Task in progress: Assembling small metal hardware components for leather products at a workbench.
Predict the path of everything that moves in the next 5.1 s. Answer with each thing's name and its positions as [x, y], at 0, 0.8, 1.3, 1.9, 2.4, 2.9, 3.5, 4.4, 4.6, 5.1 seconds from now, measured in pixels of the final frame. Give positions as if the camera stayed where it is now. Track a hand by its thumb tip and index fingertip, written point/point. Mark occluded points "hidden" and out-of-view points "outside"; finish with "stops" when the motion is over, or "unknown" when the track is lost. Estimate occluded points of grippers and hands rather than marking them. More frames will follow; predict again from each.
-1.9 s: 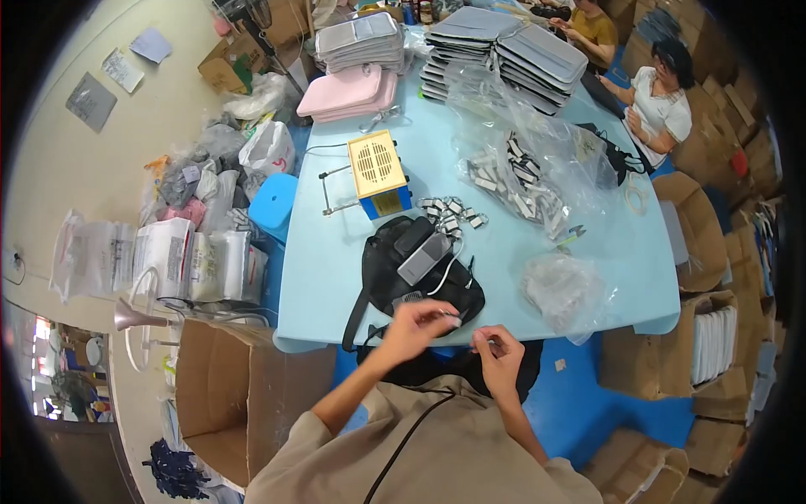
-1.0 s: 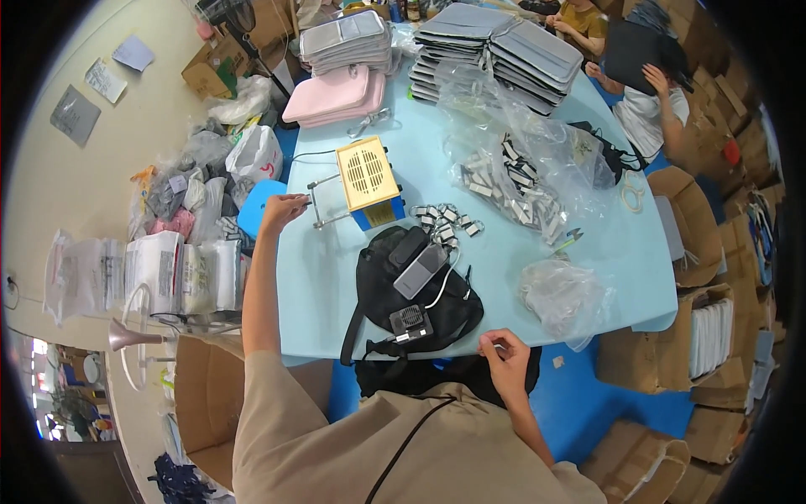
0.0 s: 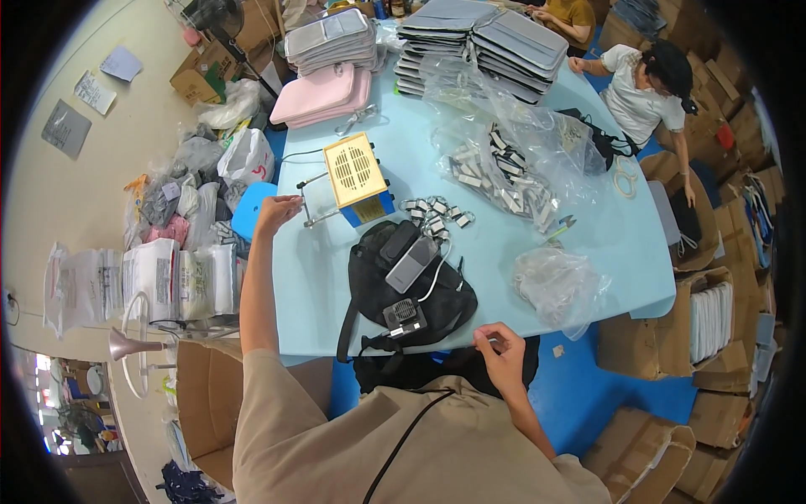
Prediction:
grey strap loop with metal ring: [302, 202] [302, 200] [302, 198] [290, 203] [324, 250] [377, 288] [417, 322] [450, 337] [451, 337] [457, 334]
left hand: [299, 199]/[300, 200] [300, 199]/[301, 199] [299, 198]/[299, 198] [288, 201]/[288, 200] [323, 252]/[325, 237] [377, 289]/[377, 271] [414, 323]/[413, 306] [454, 341]/[450, 332] [454, 338]/[450, 331] [459, 340]/[455, 322]
right hand: [477, 334]/[478, 334] [477, 335]/[478, 334] [477, 333]/[479, 334] [476, 332]/[477, 333] [464, 335]/[465, 334] [456, 339]/[455, 337] [420, 339]/[436, 312] [458, 345]/[474, 332] [458, 345]/[474, 332] [467, 341]/[476, 331]

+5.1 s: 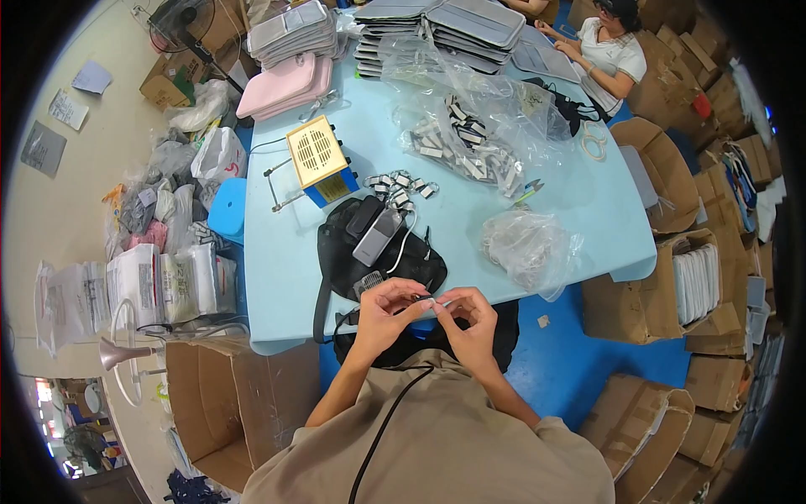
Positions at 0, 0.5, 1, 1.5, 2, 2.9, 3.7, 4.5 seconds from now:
grey strap loop with metal ring: [426, 300] [427, 303] [428, 303] [437, 300] [452, 290] hidden hidden hidden
short grey strap with black edges: hidden hidden hidden hidden hidden hidden [452, 196] [457, 293]
left hand: [428, 305]/[422, 288] [425, 311]/[418, 292] [425, 304]/[425, 291] [433, 304]/[436, 290] [448, 290]/[448, 281] [467, 146]/[469, 139] [448, 186]/[441, 183] [452, 298]/[452, 290]
right hand: [437, 307]/[445, 296] [433, 307]/[442, 297] [433, 310]/[441, 298] [443, 301]/[449, 294] [461, 295]/[471, 285] [524, 265]/[530, 255] [512, 248]/[513, 241] [496, 291]/[496, 281]

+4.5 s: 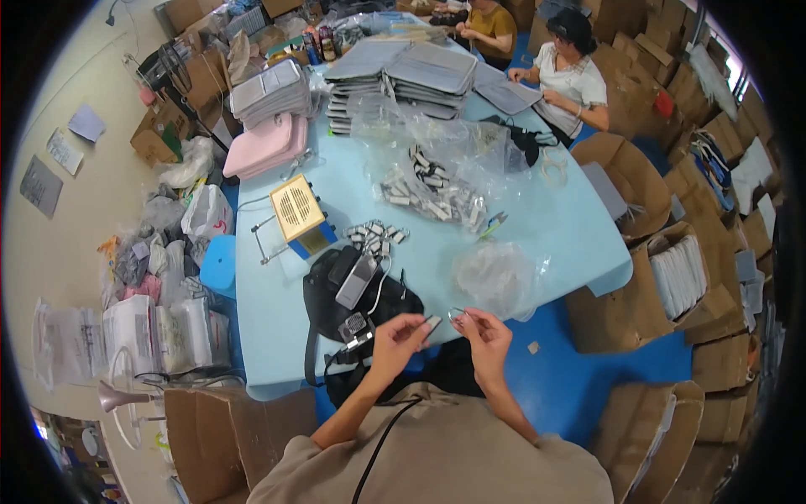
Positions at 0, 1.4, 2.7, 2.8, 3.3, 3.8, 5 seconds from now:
short grey strap with black edges: [432, 324] [424, 358] [432, 342] [430, 343] [421, 342] stops
small metal ring: [455, 314] [426, 355] [425, 341] [422, 340] [414, 340] stops
left hand: [427, 328]/[427, 322] [419, 359]/[422, 359] [425, 348]/[430, 329] [430, 350]/[434, 332] [420, 349]/[419, 337] [420, 348]/[416, 337] [420, 342]/[421, 329]
right hand: [467, 317]/[466, 308] [429, 350]/[424, 343] [434, 346]/[437, 336] [433, 346]/[435, 336] [427, 350]/[425, 339] [429, 344]/[427, 338] [430, 344]/[428, 332]

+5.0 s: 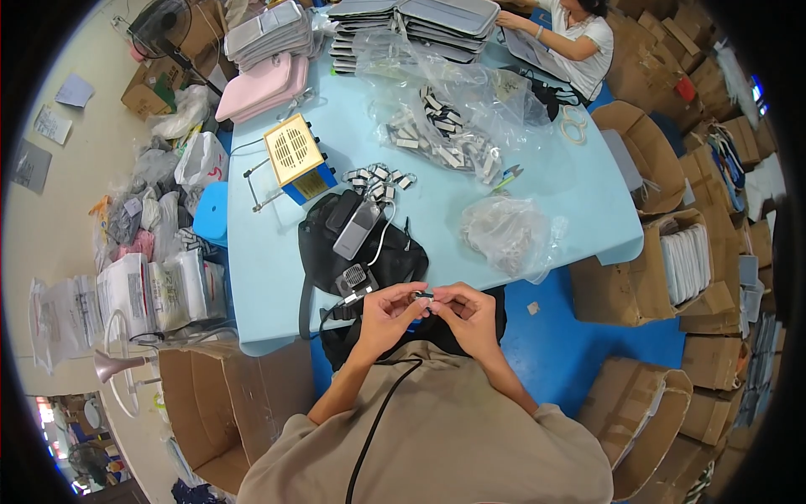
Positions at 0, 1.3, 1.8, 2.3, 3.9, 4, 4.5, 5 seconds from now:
short grey strap with black edges: [424, 296] [297, 231] [243, 193] [252, 190] [251, 192] [251, 192] [243, 197] [280, 232]
small metal ring: [416, 295] hidden hidden hidden hidden hidden hidden [269, 230]
left hand: [425, 302]/[426, 288] [290, 231]/[292, 221] [241, 191]/[241, 190] [250, 188]/[250, 188] [249, 190]/[249, 189] [249, 190]/[249, 188] [241, 193]/[240, 192] [276, 234]/[272, 221]
right hand: [435, 305]/[434, 291] [437, 296]/[438, 289] [431, 292]/[431, 288] [433, 287]/[431, 284] [434, 288]/[431, 286] [434, 288]/[431, 286] [435, 286]/[432, 284] [419, 294]/[416, 291]

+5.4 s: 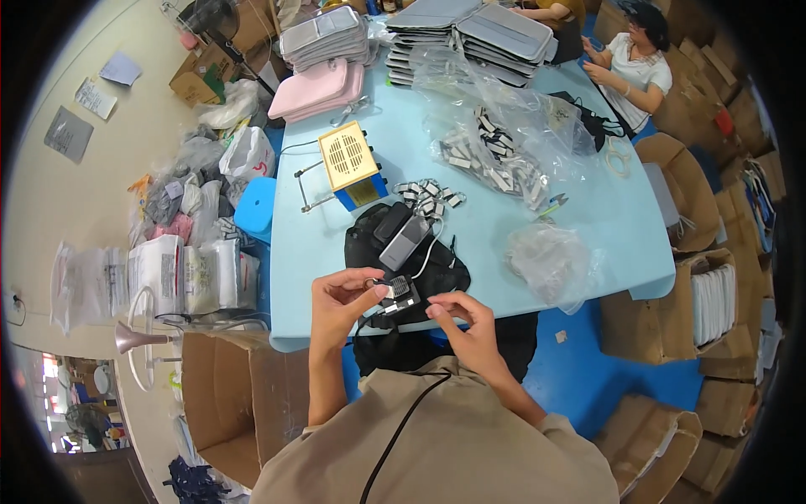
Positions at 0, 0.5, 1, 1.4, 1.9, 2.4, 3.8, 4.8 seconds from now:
short grey strap with black edges: [387, 289] [419, 303] [433, 307] [437, 311] [443, 312] [450, 329] [447, 249] hidden
small metal ring: [374, 285] [406, 302] [421, 305] hidden hidden hidden hidden hidden
left hand: [385, 291]/[382, 274] [417, 308]/[414, 294] [428, 310]/[430, 301] [434, 310]/[434, 305] [441, 313]/[441, 308] [446, 335]/[449, 322] [441, 249]/[444, 238] [496, 147]/[498, 138]
right hand: [435, 310]/[433, 300] [426, 313]/[439, 292] [438, 314]/[451, 295] [442, 318]/[452, 303] [446, 320]/[454, 306] [454, 336]/[456, 322] [488, 313]/[487, 316] [530, 265]/[529, 253]

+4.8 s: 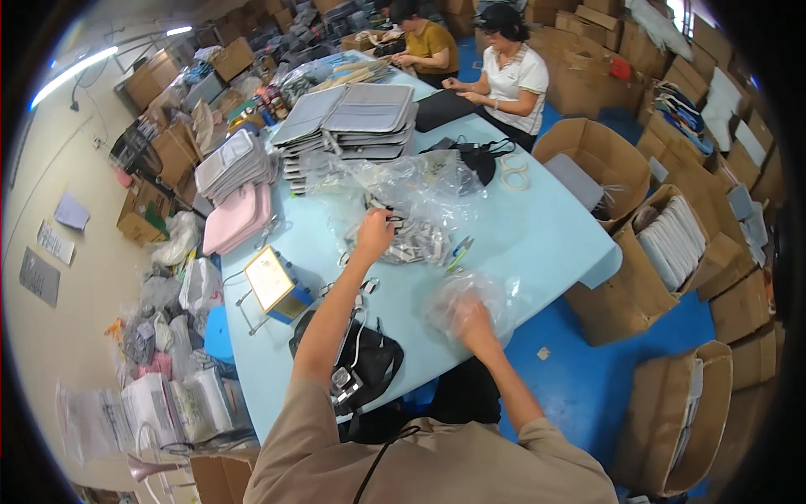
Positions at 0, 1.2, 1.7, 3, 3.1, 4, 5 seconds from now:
short grey strap with black edges: hidden [388, 229] [387, 363] [398, 378] [394, 380] [387, 397] [390, 394]
small metal ring: hidden [477, 331] [409, 365] [400, 371] [396, 373] [379, 397] [378, 396]
left hand: [391, 224]/[390, 216] [373, 221]/[374, 224] [372, 367]/[370, 371] [390, 386]/[390, 384] [390, 390]/[390, 384] [390, 400]/[377, 401] [386, 400]/[384, 388]
right hand: [458, 315]/[453, 305] [480, 339]/[482, 334] [419, 362]/[412, 360] [405, 371]/[401, 366] [401, 373]/[396, 366] [399, 401]/[390, 391] [398, 400]/[392, 386]

